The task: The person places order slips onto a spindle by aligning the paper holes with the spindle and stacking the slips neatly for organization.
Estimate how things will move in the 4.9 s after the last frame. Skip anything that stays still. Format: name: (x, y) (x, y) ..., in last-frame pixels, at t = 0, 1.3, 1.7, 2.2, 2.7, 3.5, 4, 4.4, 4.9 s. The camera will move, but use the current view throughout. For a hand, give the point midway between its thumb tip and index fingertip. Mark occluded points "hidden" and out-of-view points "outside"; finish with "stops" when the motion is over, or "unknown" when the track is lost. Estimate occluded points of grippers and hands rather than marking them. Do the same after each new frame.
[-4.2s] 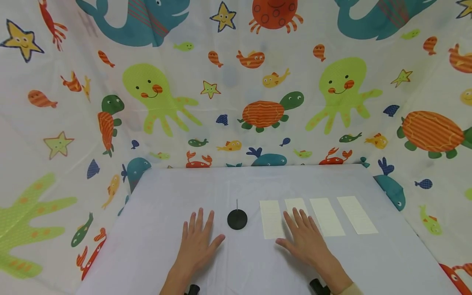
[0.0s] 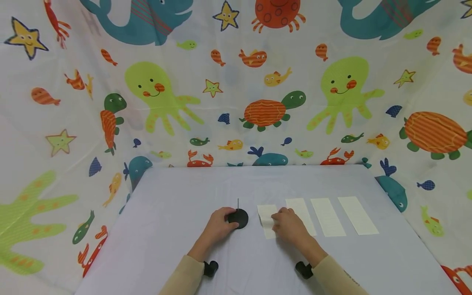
white paper order slip: (268, 221) (268, 224) (268, 223) (263, 220) (260, 213) (249, 212) stops
left hand: (232, 219) (232, 218) (231, 218) (230, 218) (227, 214) (232, 192) stops
right hand: (270, 224) (268, 221) (267, 219) (263, 216) (259, 208) (250, 207) (248, 209) stops

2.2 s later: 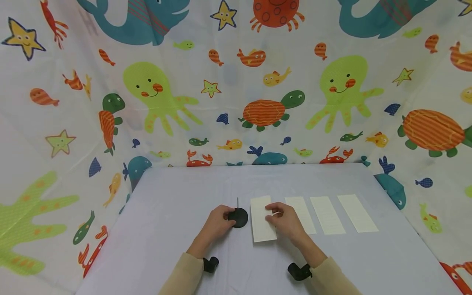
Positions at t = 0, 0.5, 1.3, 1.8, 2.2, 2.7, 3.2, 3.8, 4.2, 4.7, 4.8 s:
white paper order slip: (263, 219) (259, 212) (249, 211) (247, 211) (247, 212) (246, 212) (245, 216) (246, 228) (246, 231) stops
left hand: (230, 217) (227, 213) (232, 192) (232, 193) (232, 194) (232, 194) (231, 199) (232, 212) (231, 214) (232, 218) (233, 220)
right hand: (262, 215) (259, 207) (250, 206) (248, 208) (248, 211) (247, 210) (246, 214) (248, 227) (248, 231) stops

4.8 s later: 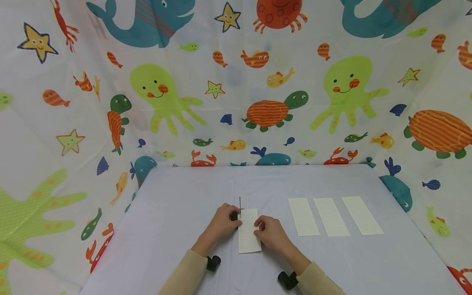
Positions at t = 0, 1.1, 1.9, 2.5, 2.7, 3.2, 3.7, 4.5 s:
white paper order slip: (249, 231) (238, 226) stops
white paper order slip: (304, 216) (304, 216) (304, 216) (295, 214) (295, 216) (293, 215) (287, 216) (269, 214)
right hand: (251, 231) (286, 224) (303, 216) (303, 219) (303, 217) (299, 215) (294, 219) (274, 217)

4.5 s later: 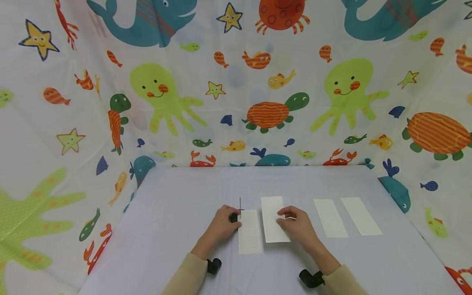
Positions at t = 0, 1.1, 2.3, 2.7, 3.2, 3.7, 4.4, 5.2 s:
white paper order slip: (275, 219) (261, 210) (251, 211) stops
left hand: (236, 220) (231, 199) (235, 190) (236, 191) (236, 192) (235, 191) (236, 193) (235, 196)
right hand: (274, 218) (261, 209) (250, 209) (251, 209) (252, 210) (251, 209) (251, 210) (250, 213)

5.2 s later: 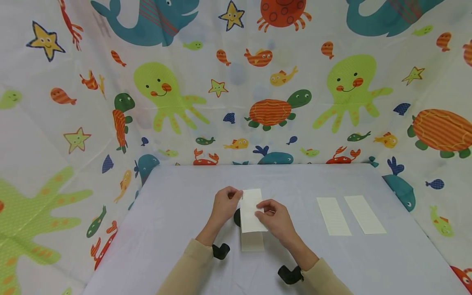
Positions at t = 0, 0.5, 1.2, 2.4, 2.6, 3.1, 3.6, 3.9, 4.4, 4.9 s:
white paper order slip: (253, 211) (252, 219) (252, 227) stops
left hand: (237, 194) (237, 202) (238, 210) (234, 209) (238, 212) (239, 216) stops
right hand: (253, 211) (252, 220) (253, 229) (253, 231) (252, 231) (253, 232) (262, 234) (266, 234) (276, 234) (289, 228)

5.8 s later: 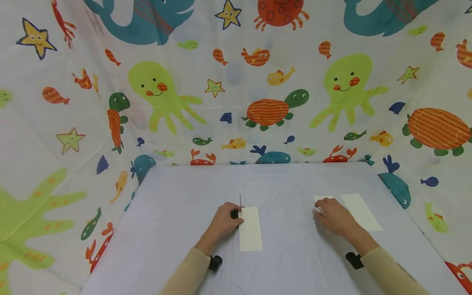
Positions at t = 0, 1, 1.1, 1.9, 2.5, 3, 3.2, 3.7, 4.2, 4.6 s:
white paper order slip: (322, 199) (322, 199) (322, 199) (326, 216) (328, 222) (323, 223) (320, 223) (314, 221) (304, 222) (297, 224)
right hand: (312, 213) (330, 213) (330, 213) (330, 213) (328, 212) (323, 213) (322, 213) (314, 212) (303, 213) (297, 214)

